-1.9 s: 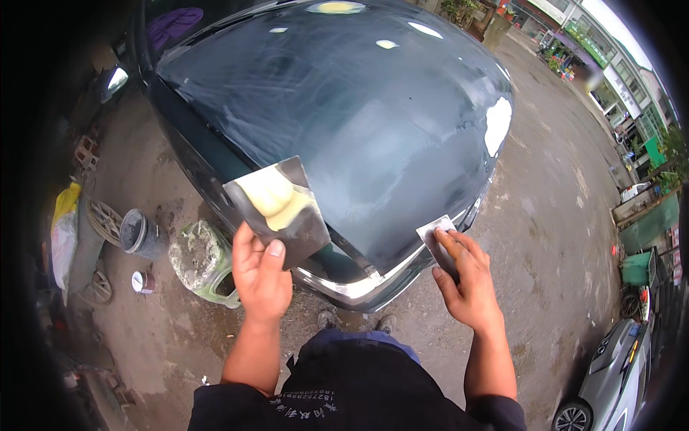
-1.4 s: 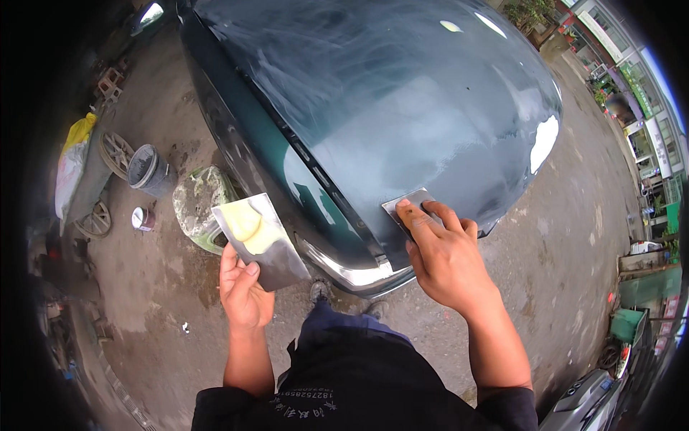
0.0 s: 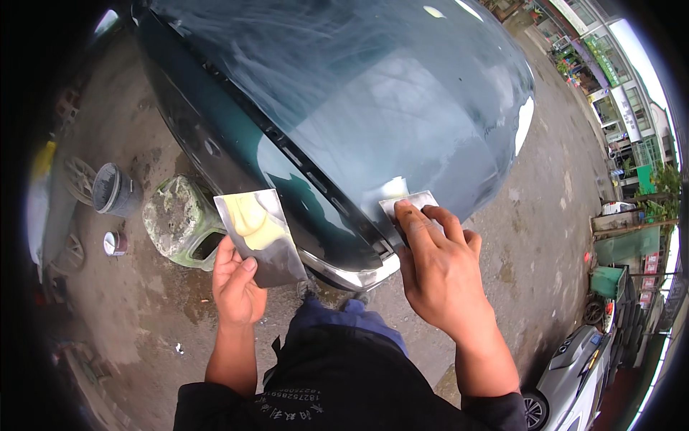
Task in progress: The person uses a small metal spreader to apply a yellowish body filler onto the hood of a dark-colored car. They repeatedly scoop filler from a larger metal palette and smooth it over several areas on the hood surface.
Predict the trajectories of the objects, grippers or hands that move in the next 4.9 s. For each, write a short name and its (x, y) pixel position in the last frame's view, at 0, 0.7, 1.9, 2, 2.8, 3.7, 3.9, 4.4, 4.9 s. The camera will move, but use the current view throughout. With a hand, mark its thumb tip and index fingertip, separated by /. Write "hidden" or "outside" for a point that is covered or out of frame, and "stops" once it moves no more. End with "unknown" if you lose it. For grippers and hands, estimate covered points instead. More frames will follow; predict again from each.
large metal filler palette: (259, 237) (278, 242) (282, 237) (282, 237) (269, 192) (289, 154) (292, 149) (289, 133) (289, 128)
small metal spreader: (412, 220) (421, 191) (430, 184) (430, 188) (473, 147) (414, 205) (393, 224) (431, 195) (364, 245)
left hand: (250, 264)/(243, 223) (271, 272)/(254, 229) (276, 265)/(261, 222) (275, 266)/(260, 223) (251, 220)/(250, 172) (260, 173)/(283, 129) (263, 168)/(286, 122) (255, 154)/(282, 108) (261, 144)/(284, 101)
right hand: (411, 250)/(406, 203) (420, 222)/(411, 183) (432, 211)/(421, 176) (431, 218)/(420, 184) (472, 162)/(480, 141) (394, 229)/(413, 190) (367, 255)/(388, 210) (412, 219)/(434, 186) (339, 278)/(362, 232)

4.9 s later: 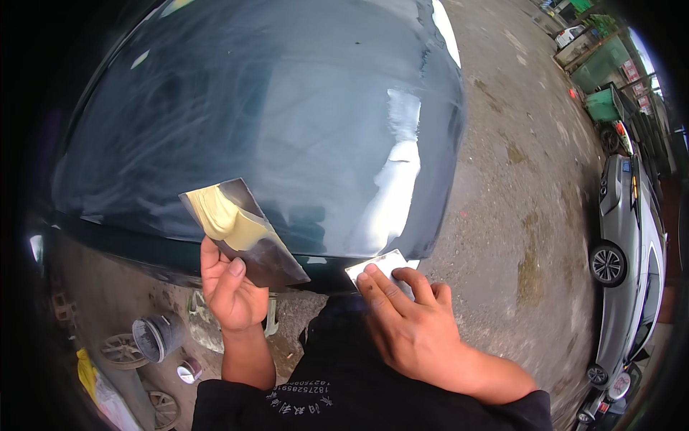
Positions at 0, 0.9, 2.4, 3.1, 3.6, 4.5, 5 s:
large metal filler palette: (244, 234) (256, 230) (366, 211) (249, 182) (251, 189) (250, 182) (247, 175)
small metal spreader: (380, 277) (435, 195) (437, 209) (412, 105) (406, 101) (386, 165) (374, 225)
left hand: (236, 267)/(219, 216) (246, 267)/(230, 212) (330, 253)/(314, 203) (238, 223)/(228, 171) (238, 230)/(231, 178) (237, 226)/(229, 172) (234, 218)/(226, 165)
right hand: (380, 314)/(371, 271) (431, 232)/(431, 185) (447, 245)/(435, 212) (418, 118)/(419, 92) (414, 117)/(413, 92) (385, 195)/(385, 155) (367, 267)/(365, 215)

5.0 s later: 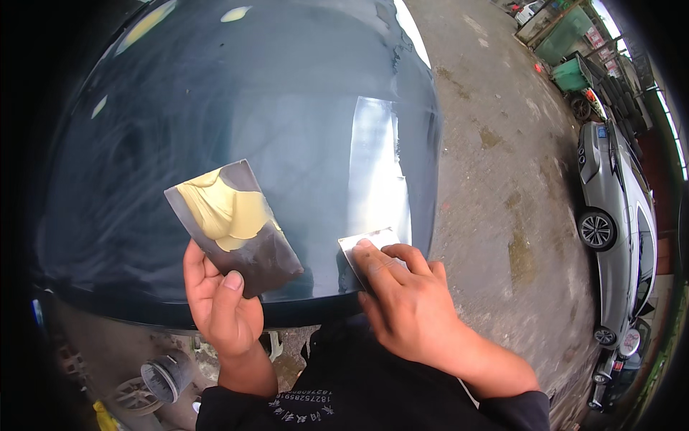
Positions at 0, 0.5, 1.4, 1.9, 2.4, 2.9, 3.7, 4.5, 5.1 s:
large metal filler palette: (234, 227) (230, 226) (229, 239) (223, 221) (215, 219) (212, 219) (213, 217) (320, 259) (363, 280)
small metal spreader: (371, 256) (371, 297) (409, 174) (403, 135) (392, 256) (424, 246) (422, 282) (452, 267) (450, 246)
left hand: (230, 277)/(208, 219) (225, 272)/(203, 215) (229, 282)/(205, 218) (215, 264)/(198, 213) (209, 263)/(192, 211) (205, 261)/(188, 210) (204, 259)/(186, 210) (319, 307)/(287, 244) (375, 322)/(329, 273)
right hand: (370, 297)/(360, 248) (371, 339)/(360, 300) (412, 213)/(411, 159) (409, 155)/(404, 118) (396, 298)/(382, 253) (425, 283)/(419, 237) (429, 312)/(417, 272) (447, 310)/(453, 262) (455, 285)/(451, 262)

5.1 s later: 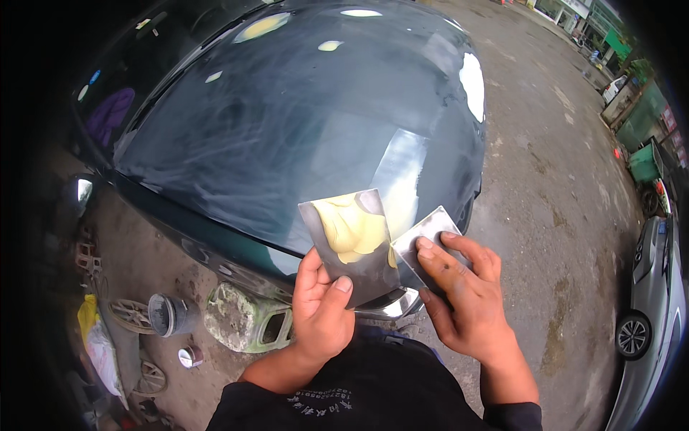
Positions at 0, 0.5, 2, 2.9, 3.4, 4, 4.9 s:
large metal filler palette: (350, 247) (359, 232) (268, 181) (269, 173) (268, 174) (312, 201) (259, 179)
small metal spreader: (430, 248) (409, 242) (423, 159) (383, 236) (370, 287) (340, 255) (419, 154)
left hand: (345, 284)/(328, 232) (355, 277)/(342, 223) (259, 215)/(248, 177) (258, 209)/(249, 170) (257, 206)/(249, 168) (291, 240)/(306, 189) (245, 206)/(246, 167)
right hand: (429, 291)/(421, 257) (415, 287)/(398, 256) (423, 175)/(429, 155) (374, 265)/(386, 227) (352, 323)/(361, 282) (332, 311)/(327, 256) (418, 171)/(421, 148)

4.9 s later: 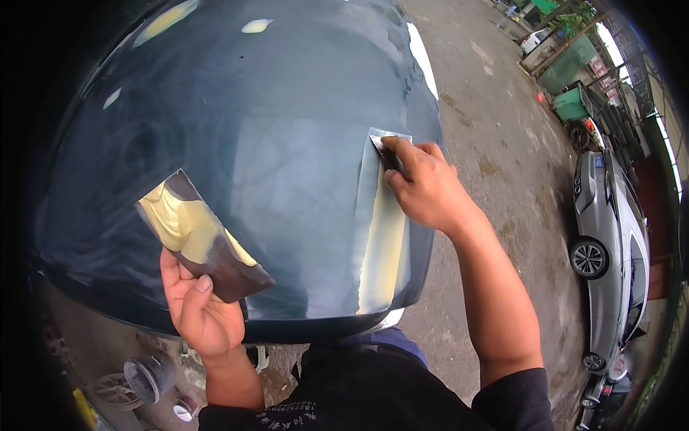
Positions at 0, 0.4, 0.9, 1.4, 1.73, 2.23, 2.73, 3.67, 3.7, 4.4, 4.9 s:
large metal filler palette: (202, 237) (200, 234) (195, 231) (200, 231) (197, 232) (194, 230) (191, 228) (261, 261) (260, 264) (269, 271) (341, 285)
small metal spreader: (390, 154) (375, 235) (369, 314) (434, 202) (419, 149) (401, 236) (399, 317) (431, 163) (426, 159) (414, 302) (422, 315)
left hand: (201, 283)/(179, 225) (197, 281)/(176, 224) (191, 276)/(170, 221) (197, 275)/(174, 223) (197, 277)/(172, 225) (193, 275)/(169, 224) (188, 272)/(165, 222) (264, 316)/(233, 241) (262, 317)/(232, 245) (268, 320)/(244, 254) (336, 330)/(318, 264)
right hand: (394, 175)/(389, 145) (378, 268)/(369, 222) (371, 354)/(360, 316) (435, 228)/(436, 189) (420, 164)/(420, 136) (410, 268)/(397, 227) (406, 353)/(390, 325) (437, 187)/(434, 151) (432, 184)/(427, 148) (423, 333)/(405, 308) (421, 353)/(419, 321)

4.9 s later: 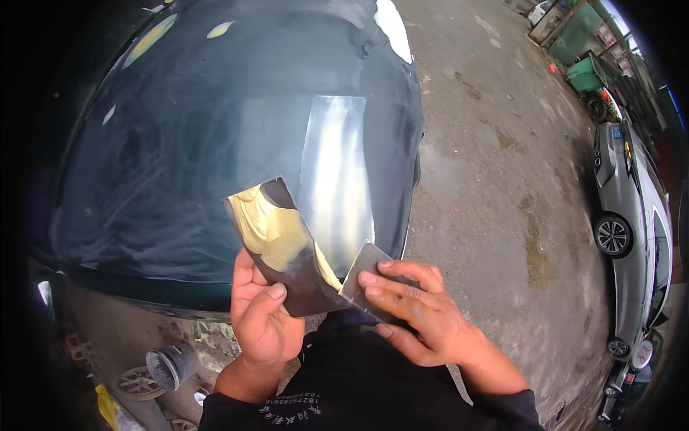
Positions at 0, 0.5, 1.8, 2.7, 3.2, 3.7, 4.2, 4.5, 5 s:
large metal filler palette: (284, 248) (293, 241) (257, 305) (260, 304) (259, 301) (259, 304) (259, 303) (281, 291) (370, 238)
small metal spreader: (376, 282) (401, 257) (396, 186) (393, 174) (418, 175) (403, 158) (399, 159) (417, 179) (448, 237)
left hand: (276, 292)/(264, 229) (305, 294)/(259, 236) (284, 338)/(226, 310) (287, 339)/(228, 307) (284, 333)/(229, 303) (284, 335)/(226, 308) (284, 335)/(226, 307) (306, 327)/(250, 290) (391, 277)/(337, 230)
right hand: (382, 327)/(365, 287) (407, 293)/(388, 278) (421, 210)/(391, 198) (415, 202)/(387, 184) (437, 201)/(412, 181) (417, 187)/(398, 162) (413, 190)/(394, 162) (431, 211)/(414, 181) (463, 273)/(458, 245)

